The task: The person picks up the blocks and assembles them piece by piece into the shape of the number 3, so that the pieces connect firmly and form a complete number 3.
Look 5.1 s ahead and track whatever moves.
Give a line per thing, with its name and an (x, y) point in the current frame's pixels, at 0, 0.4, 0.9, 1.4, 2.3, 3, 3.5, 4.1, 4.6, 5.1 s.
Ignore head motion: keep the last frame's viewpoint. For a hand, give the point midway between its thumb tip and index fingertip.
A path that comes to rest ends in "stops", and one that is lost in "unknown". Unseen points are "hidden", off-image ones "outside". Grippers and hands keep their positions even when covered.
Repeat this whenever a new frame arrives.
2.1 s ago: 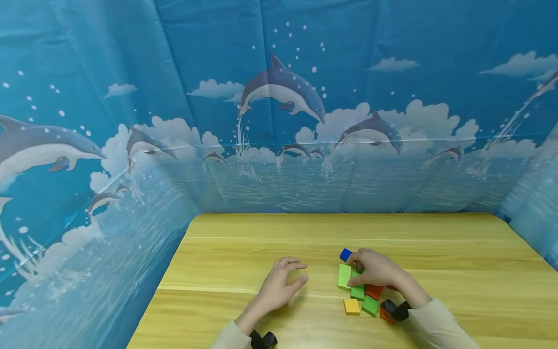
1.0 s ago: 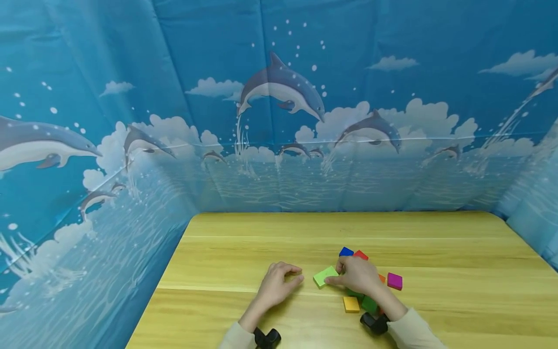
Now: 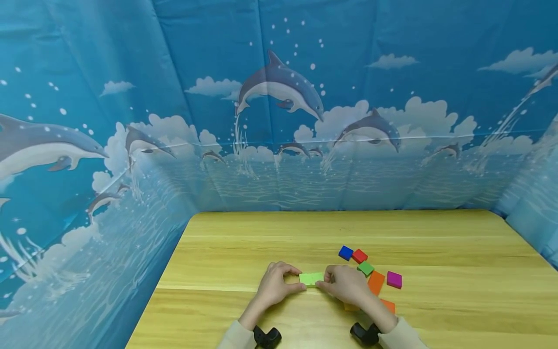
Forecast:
blue square block: (346, 253) (346, 253) (346, 253) (342, 258) (336, 267) (333, 276) (329, 276) stops
right hand: (330, 285) (341, 275) (356, 256) (351, 263) (347, 267) (344, 278) (341, 279) (341, 279) (340, 279) (347, 267)

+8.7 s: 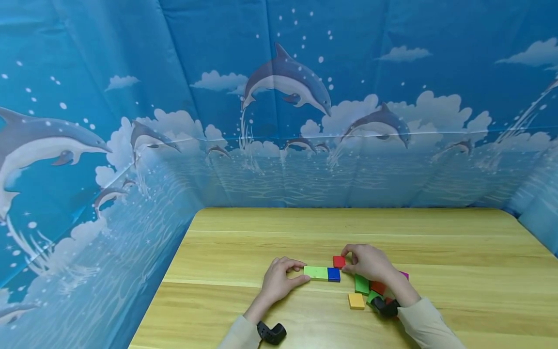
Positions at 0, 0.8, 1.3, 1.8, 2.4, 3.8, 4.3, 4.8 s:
yellow square block: (357, 302) (357, 302) (357, 302) (357, 302) (351, 301) (342, 288) stops
right hand: (351, 265) (350, 267) (355, 271) (366, 304) (362, 305) (355, 291) (354, 289) (375, 274)

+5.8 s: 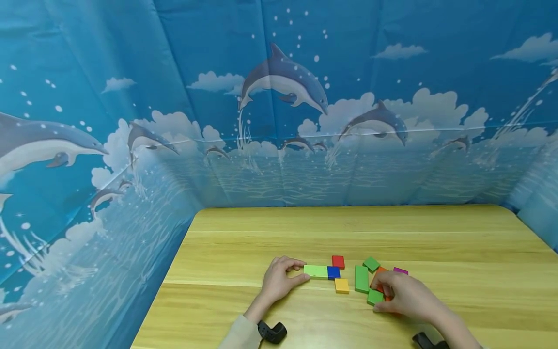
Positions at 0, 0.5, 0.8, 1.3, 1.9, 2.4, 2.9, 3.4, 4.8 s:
green square block: (375, 298) (373, 301) (363, 306) (352, 305) (347, 306) stops
right hand: (381, 300) (378, 306) (369, 310) (361, 310) (359, 312) (356, 311) (355, 309) (355, 308) (367, 282)

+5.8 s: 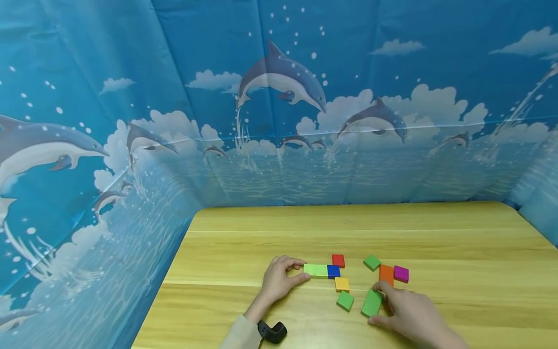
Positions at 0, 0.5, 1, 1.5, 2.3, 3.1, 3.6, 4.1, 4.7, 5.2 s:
green rectangular block: (372, 303) (373, 315) (373, 318) (372, 330) (331, 327) (319, 319) (316, 312) (318, 306) stops
right hand: (377, 307) (381, 321) (385, 318) (388, 331) (346, 329) (335, 321) (334, 314) (335, 309) (339, 311) (341, 310)

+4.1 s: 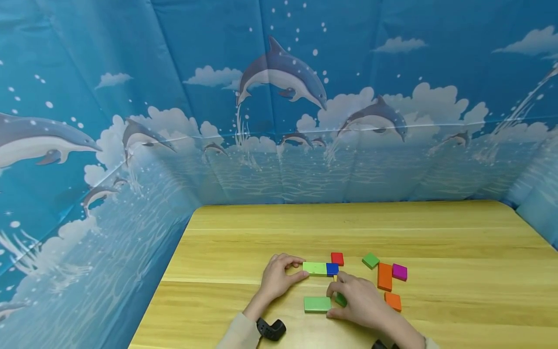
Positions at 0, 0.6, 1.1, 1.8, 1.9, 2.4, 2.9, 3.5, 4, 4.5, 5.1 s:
orange square block: (393, 302) (393, 302) (393, 302) (393, 302) (393, 302) (393, 302) (393, 302) (393, 301) (393, 300) (392, 305) (368, 325)
right hand: (335, 307) (338, 309) (340, 309) (341, 309) (341, 309) (342, 309) (341, 309) (363, 295) (398, 300) (401, 308) (377, 328)

